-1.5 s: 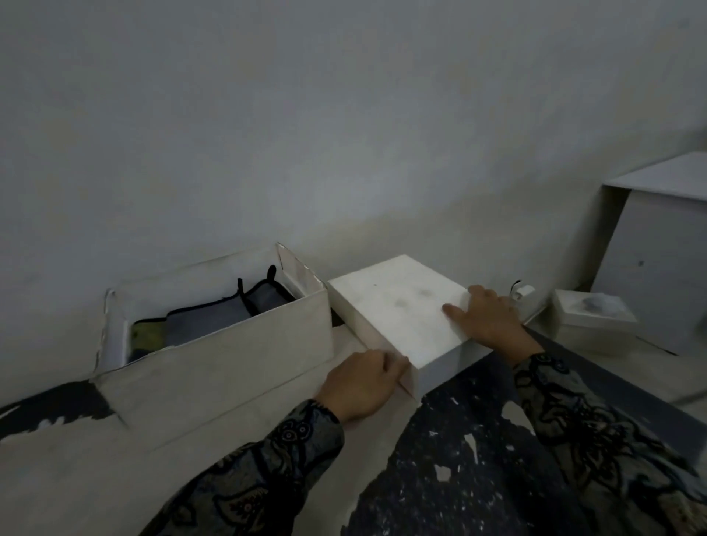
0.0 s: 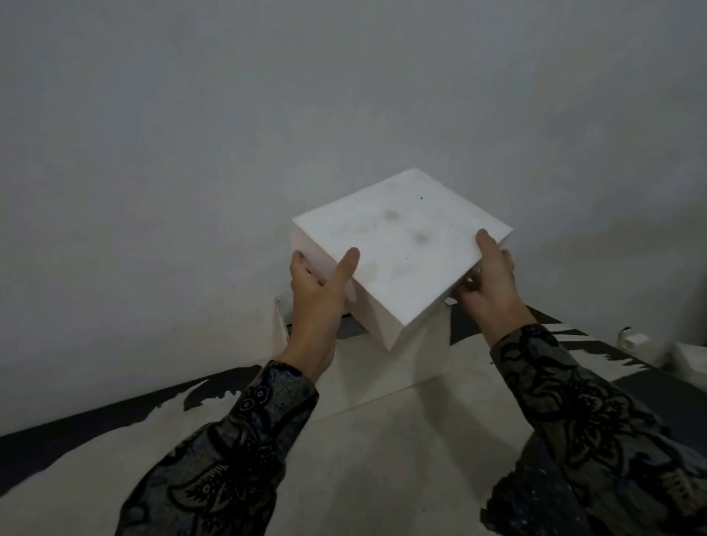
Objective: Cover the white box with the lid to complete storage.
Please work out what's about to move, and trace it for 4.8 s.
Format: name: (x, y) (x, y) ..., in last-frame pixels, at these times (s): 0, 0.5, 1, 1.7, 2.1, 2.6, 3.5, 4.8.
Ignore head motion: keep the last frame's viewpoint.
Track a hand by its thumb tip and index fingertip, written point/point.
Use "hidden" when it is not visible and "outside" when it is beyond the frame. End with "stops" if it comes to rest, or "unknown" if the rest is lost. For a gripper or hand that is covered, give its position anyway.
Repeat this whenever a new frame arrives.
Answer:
white box lid: (400, 245) (349, 255) (348, 275) (360, 284) (359, 289) (358, 289) (357, 296) (353, 313)
left hand: (354, 249)/(309, 243) (289, 256)/(283, 251) (282, 271)/(294, 270) (289, 280)/(292, 292) (287, 292)/(292, 303) (289, 292)/(293, 299) (287, 294)/(285, 303) (306, 294)/(289, 301)
right hand: (472, 232)/(486, 241) (441, 225)/(430, 245) (428, 270)/(429, 295) (432, 253)/(442, 292) (433, 257)/(433, 286) (439, 265)/(431, 281) (441, 271)/(429, 296) (383, 280)/(398, 282)

